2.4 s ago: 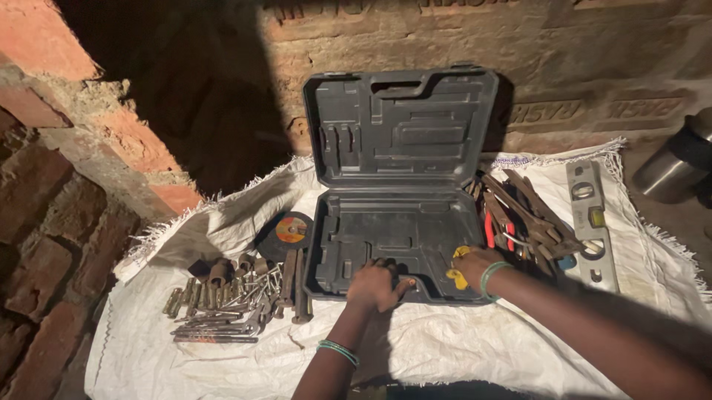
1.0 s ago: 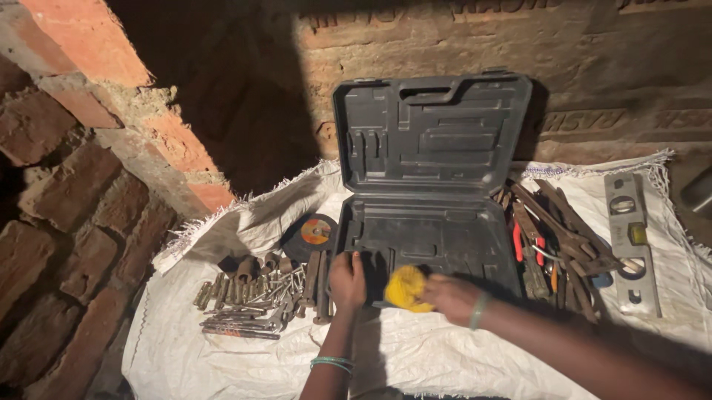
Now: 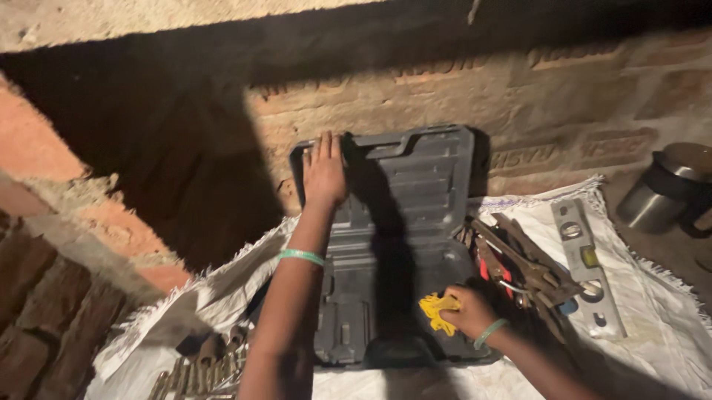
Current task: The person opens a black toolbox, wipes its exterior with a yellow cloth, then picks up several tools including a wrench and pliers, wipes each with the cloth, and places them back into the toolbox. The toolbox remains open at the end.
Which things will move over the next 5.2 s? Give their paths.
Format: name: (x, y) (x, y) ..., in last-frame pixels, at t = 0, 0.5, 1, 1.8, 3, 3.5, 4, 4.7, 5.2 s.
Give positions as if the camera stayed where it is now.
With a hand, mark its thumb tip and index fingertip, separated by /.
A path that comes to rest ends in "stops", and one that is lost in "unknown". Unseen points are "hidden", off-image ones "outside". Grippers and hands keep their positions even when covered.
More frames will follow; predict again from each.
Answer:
black plastic toolbox: (389, 247) (400, 253) (400, 293) (401, 269) (389, 263) (414, 281) (412, 266) (396, 310) (392, 307)
yellow cloth: (439, 311) (489, 297) (498, 296) (495, 284) (455, 229) hidden hidden hidden hidden
left hand: (336, 166)/(334, 132) (332, 190)/(336, 164) (321, 308)/(326, 261) (319, 217)/(287, 191) (276, 230)/(298, 241) (300, 243)/(313, 247) (271, 243)/(283, 245) (285, 290)/(284, 282) (275, 290)/(279, 284)
right hand: (443, 314)/(448, 306) (492, 292)/(489, 280) (500, 287)/(501, 276) (498, 260)/(489, 260) (458, 218)/(445, 219) (486, 216)/(472, 226) (495, 182)/(480, 199) (486, 209)/(465, 229) (469, 224)/(459, 236)

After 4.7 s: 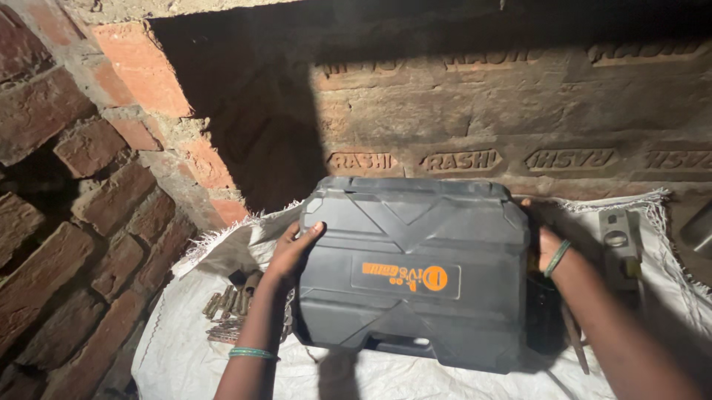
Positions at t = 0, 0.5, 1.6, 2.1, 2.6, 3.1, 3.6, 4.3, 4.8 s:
black plastic toolbox: (412, 272) (411, 273) (398, 292) (402, 287) (403, 281) (415, 255) (422, 253) (413, 267) (414, 265)
yellow cloth: hidden hidden hidden hidden hidden hidden hidden (512, 250) (457, 246)
left hand: (320, 227)/(321, 224) (313, 229)/(317, 228) (296, 244)/(303, 255) (301, 243)/(307, 246) (305, 237)/(312, 237) (297, 197)/(310, 203) (320, 195)/(328, 200) (341, 235)/(343, 238) (343, 239)/(333, 241)
right hand: (520, 201)/(495, 217) (503, 216)/(491, 226) (502, 221)/(488, 225) (509, 220)/(495, 217) (507, 214)/(492, 214) (520, 207)/(507, 216) (506, 228)/(502, 234) (491, 230)/(497, 232) (439, 230)/(436, 226)

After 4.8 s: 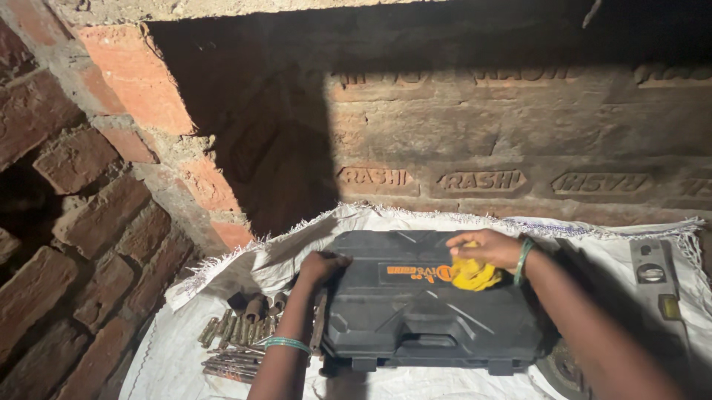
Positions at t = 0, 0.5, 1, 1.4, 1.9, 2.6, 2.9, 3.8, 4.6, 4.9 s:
yellow cloth: (474, 272) hidden hidden hidden (394, 299) (334, 315) (426, 306) (444, 291) (411, 295) (335, 322)
left hand: (349, 260)/(339, 262) (348, 274)/(339, 284) (348, 271)/(333, 283) (345, 274)/(335, 284) (345, 273)/(330, 283) (344, 276)/(344, 282) (342, 276)/(342, 283) (348, 275)/(346, 282) stops
right hand: (454, 255)/(450, 249) (399, 280)/(399, 262) (439, 288)/(436, 267) (401, 293)/(399, 277) (402, 306)/(398, 295) (340, 332)/(334, 317) (436, 314)/(429, 309) (444, 287)/(448, 293) (414, 299)/(423, 305) (330, 347)/(328, 326)

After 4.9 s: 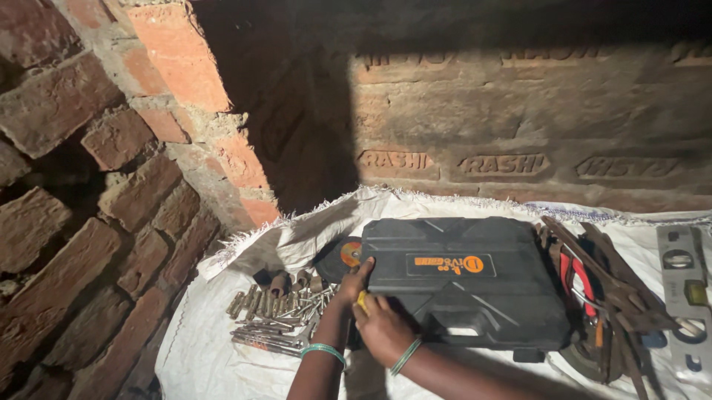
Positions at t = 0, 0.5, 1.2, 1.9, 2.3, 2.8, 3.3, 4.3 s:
yellow cloth: (363, 301) (465, 264) (505, 264) (471, 244) (398, 264) (487, 240) (377, 261) (368, 252)
left hand: (370, 257)/(371, 265) (370, 258)/(367, 264) (369, 257)/(364, 267) (367, 257)/(353, 264) (367, 256)/(350, 265) (366, 256)/(352, 266) (359, 254)/(352, 263) (358, 258)/(340, 259)
right hand: (358, 324)/(356, 304) (463, 268)/(473, 271) (498, 264)/(507, 272) (463, 249)/(467, 250) (403, 273)/(398, 262) (495, 246)/(492, 243) (383, 276)/(378, 272) (370, 254)/(368, 252)

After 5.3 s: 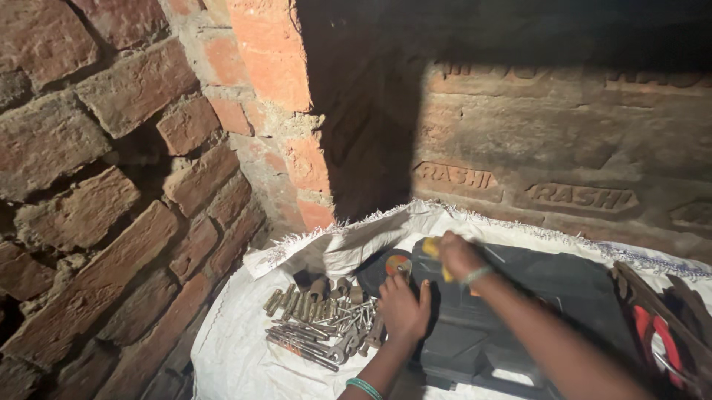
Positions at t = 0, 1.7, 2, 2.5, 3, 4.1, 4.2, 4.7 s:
yellow cloth: (435, 251) (526, 259) (529, 258) (536, 257) (474, 250) (528, 266) (576, 271) (487, 279)
left hand: (426, 282)/(399, 277) (453, 284)/(424, 260) stops
right hand: (443, 244)/(445, 253) (520, 264)/(528, 250) (532, 263)/(542, 253) (541, 248)/(541, 248) (481, 259)/(484, 256) (533, 267)/(540, 269) (582, 280)/(580, 271) (487, 305)/(479, 291)

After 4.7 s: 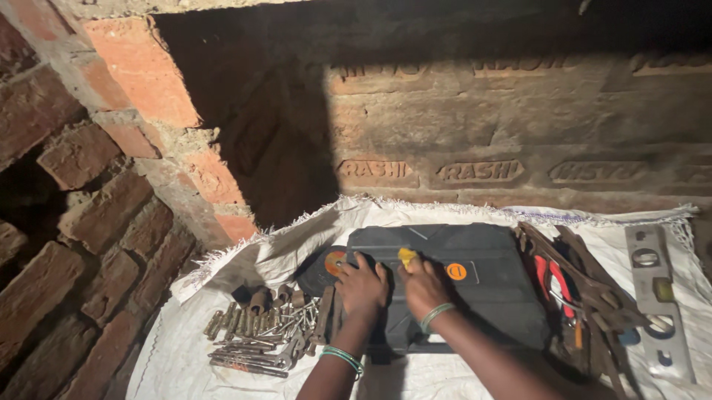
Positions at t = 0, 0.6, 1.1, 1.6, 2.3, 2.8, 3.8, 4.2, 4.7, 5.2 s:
yellow cloth: (408, 258) (476, 243) (422, 261) (460, 272) (497, 271) (416, 299) (458, 302) (471, 316) (470, 333) (532, 316)
left hand: (380, 264)/(353, 251) (380, 265)/(353, 251) (379, 261)/(353, 250) (379, 263)/(350, 254) (376, 262)/(349, 252) (379, 264)/(351, 252) (377, 266)/(352, 259) (379, 265)/(351, 253) (378, 266)/(351, 255) (446, 279)/(429, 257)
right hand: (411, 281)/(404, 270) (465, 257)/(464, 239) (427, 271)/(423, 261) (463, 267)/(457, 265) (506, 270)/(509, 262) (420, 294)/(428, 296) (466, 311)/(467, 290) (483, 339)/(474, 313) (489, 357)/(479, 340) (546, 327)/(545, 308)

